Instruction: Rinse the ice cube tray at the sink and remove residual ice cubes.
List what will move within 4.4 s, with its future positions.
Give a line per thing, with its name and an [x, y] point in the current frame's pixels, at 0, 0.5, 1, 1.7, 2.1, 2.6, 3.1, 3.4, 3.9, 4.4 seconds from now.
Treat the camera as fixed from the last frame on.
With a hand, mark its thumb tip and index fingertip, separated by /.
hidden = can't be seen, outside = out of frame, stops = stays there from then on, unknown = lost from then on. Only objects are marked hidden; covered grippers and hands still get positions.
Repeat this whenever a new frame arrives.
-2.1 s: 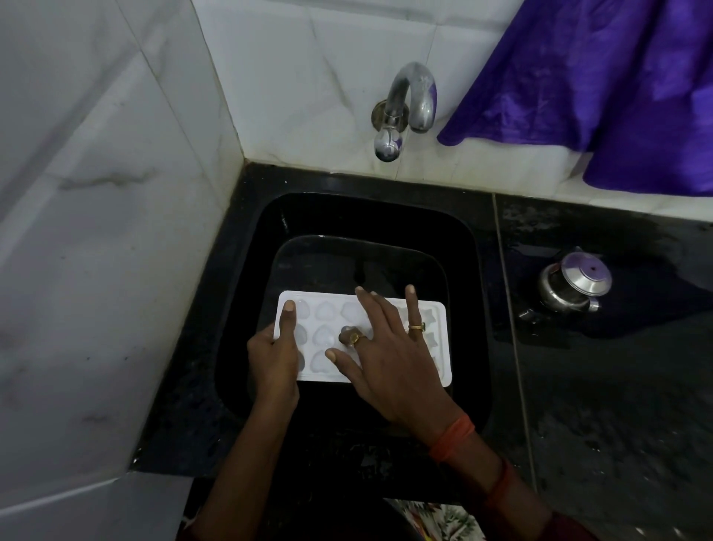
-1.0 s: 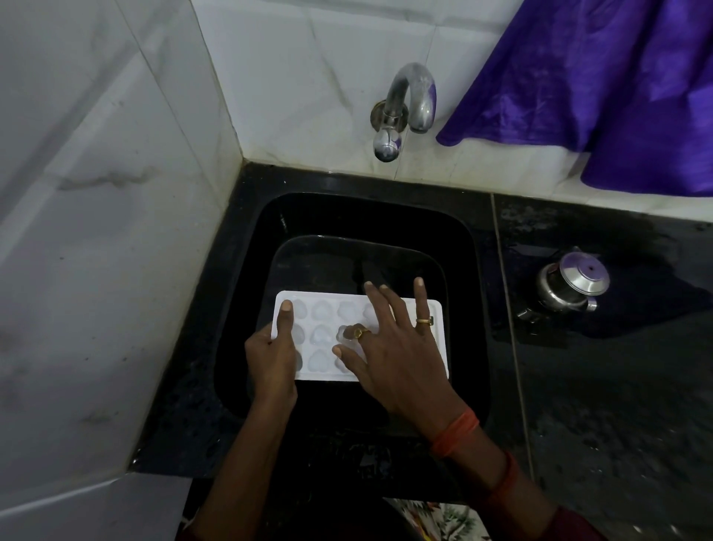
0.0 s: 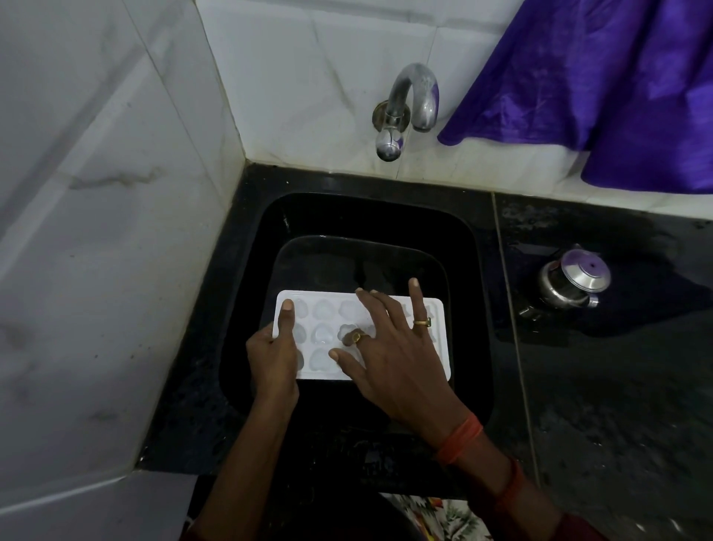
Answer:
white ice cube tray: [362, 337] [368, 342] [366, 343] [368, 341] [368, 342] [366, 345] [369, 346] [371, 346] [374, 347] [375, 350]
left hand: [288, 302]/[303, 329] [296, 303]/[310, 332] [294, 305]/[307, 334] [297, 304]/[311, 330] [297, 303]/[309, 333] [295, 306]/[308, 336] [297, 306]/[310, 335] [298, 306]/[313, 332] [299, 307]/[315, 338] [303, 309]/[318, 335]
right hand: [336, 343]/[357, 336] [338, 321]/[357, 315] [335, 322]/[354, 318] [337, 321]/[356, 316] [340, 323]/[357, 317] [349, 330]/[367, 323] [348, 331]/[369, 326] [345, 333]/[366, 323] [333, 331]/[350, 319] [327, 337]/[349, 325]

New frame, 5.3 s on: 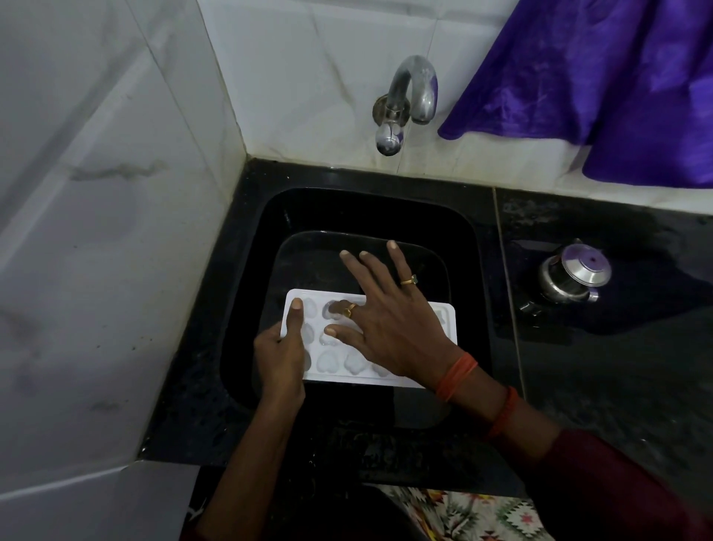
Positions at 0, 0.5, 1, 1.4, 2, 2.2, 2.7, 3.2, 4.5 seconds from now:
left hand: [298, 299]/[312, 328] [302, 298]/[317, 333] [297, 299]/[313, 329] [290, 300]/[303, 334] [294, 298]/[310, 327] [296, 301]/[312, 328] [293, 296]/[308, 324] [299, 298]/[313, 324] [285, 305]/[302, 332]
right hand: [326, 321]/[344, 304] [315, 318]/[345, 308] [309, 323]/[338, 311] [298, 333]/[333, 314] [315, 350]/[337, 334] [317, 353]/[339, 333] [313, 352]/[334, 331] [303, 353]/[335, 333] [312, 370]/[326, 339]

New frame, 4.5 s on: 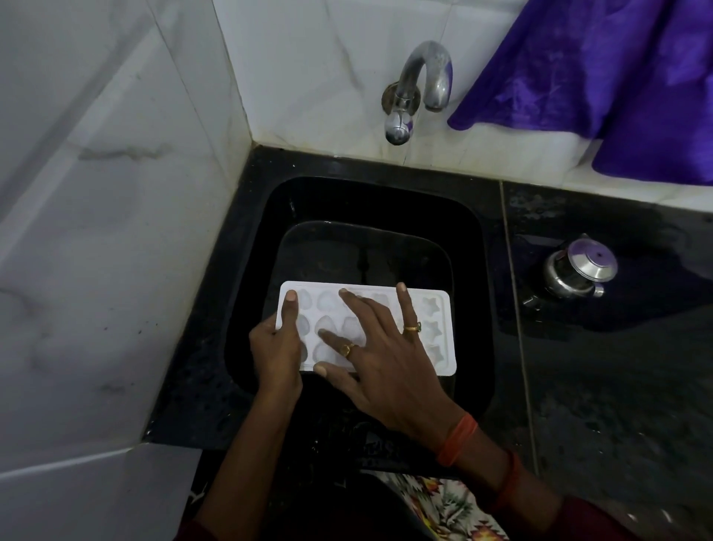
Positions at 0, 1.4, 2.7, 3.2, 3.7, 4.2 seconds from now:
white ice cube tray: [365, 329] [369, 326] [376, 322] [382, 317] [389, 316] [389, 313]
left hand: [292, 292]/[307, 320] [295, 287]/[309, 321] [301, 285]/[318, 310] [300, 292]/[321, 305] [308, 294]/[335, 303] [307, 293]/[336, 300]
right hand: [319, 357]/[332, 327] [309, 371]/[329, 351] [315, 358]/[343, 347] [324, 360]/[338, 342] [327, 353]/[333, 345] [323, 349]/[331, 343]

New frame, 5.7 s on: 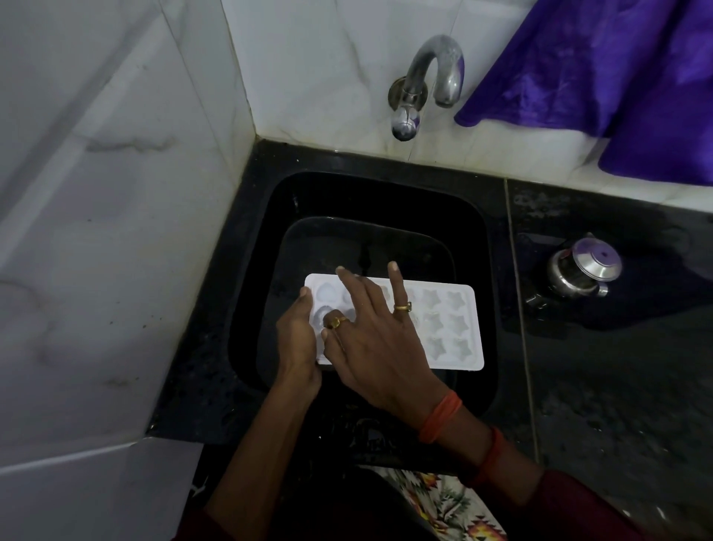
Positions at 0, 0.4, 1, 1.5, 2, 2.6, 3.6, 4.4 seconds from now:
white ice cube tray: [392, 322] [395, 323] [390, 323] [391, 326] [399, 325] [410, 330] [406, 334] [399, 331]
left hand: [307, 285]/[331, 297] [311, 288]/[334, 296] [306, 289]/[330, 295] [310, 293]/[337, 298] [314, 289]/[339, 297] [324, 292]/[349, 297] [321, 295]/[348, 303] [314, 291]/[340, 296]
right hand: [332, 325]/[341, 325] [328, 320]/[344, 322] [324, 323]/[339, 324] [325, 324]/[337, 326] [329, 328]/[340, 322] [341, 306]/[352, 304] [334, 298]/[353, 306] [330, 290]/[348, 301]

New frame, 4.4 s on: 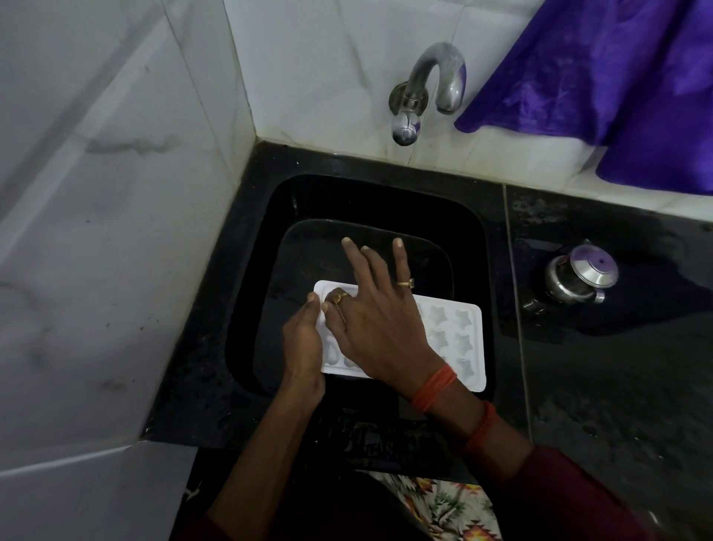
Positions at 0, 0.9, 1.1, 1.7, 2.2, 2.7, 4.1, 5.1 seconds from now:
white ice cube tray: [398, 336] [397, 331] [397, 331] [401, 331] [387, 318] [371, 303] [370, 278] [347, 228]
left hand: [313, 295]/[339, 300] [312, 288]/[337, 296] [311, 285]/[334, 293] [314, 288]/[337, 294] [300, 285]/[329, 297] [287, 277]/[312, 283] [314, 265]/[329, 282] [278, 218]/[303, 221]
right hand: [329, 294]/[347, 305] [341, 304]/[351, 306] [339, 303]/[350, 306] [333, 312]/[342, 302] [345, 323]/[351, 278] [427, 292]/[419, 265] [437, 264]/[414, 290] [412, 124]/[402, 137]

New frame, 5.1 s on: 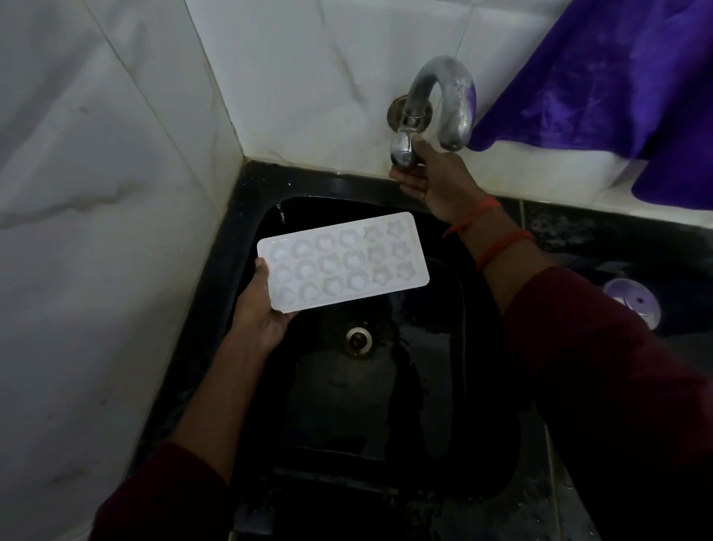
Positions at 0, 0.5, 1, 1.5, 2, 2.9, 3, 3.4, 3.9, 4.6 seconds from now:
white ice cube tray: [343, 262] [347, 261] [360, 267] [422, 265] [380, 277] [404, 289] [405, 289] [414, 279] [395, 274] [360, 275]
left hand: [264, 256]/[293, 256] [267, 257]/[295, 258] [285, 262]/[311, 264] [350, 259]/[370, 264] [313, 273]/[330, 277] [329, 261]/[351, 280] [338, 267]/[357, 278] [345, 256]/[359, 267] [323, 254]/[341, 266] [287, 260]/[306, 272]
right hand: [414, 145]/[404, 158] [406, 145]/[407, 156] [398, 252]/[417, 217] [342, 288]/[345, 250] [421, 279]/[419, 247] [452, 248]/[456, 269] [450, 252]/[464, 259] [386, 267]/[405, 236] [399, 257]/[413, 227] [412, 257]/[418, 229]

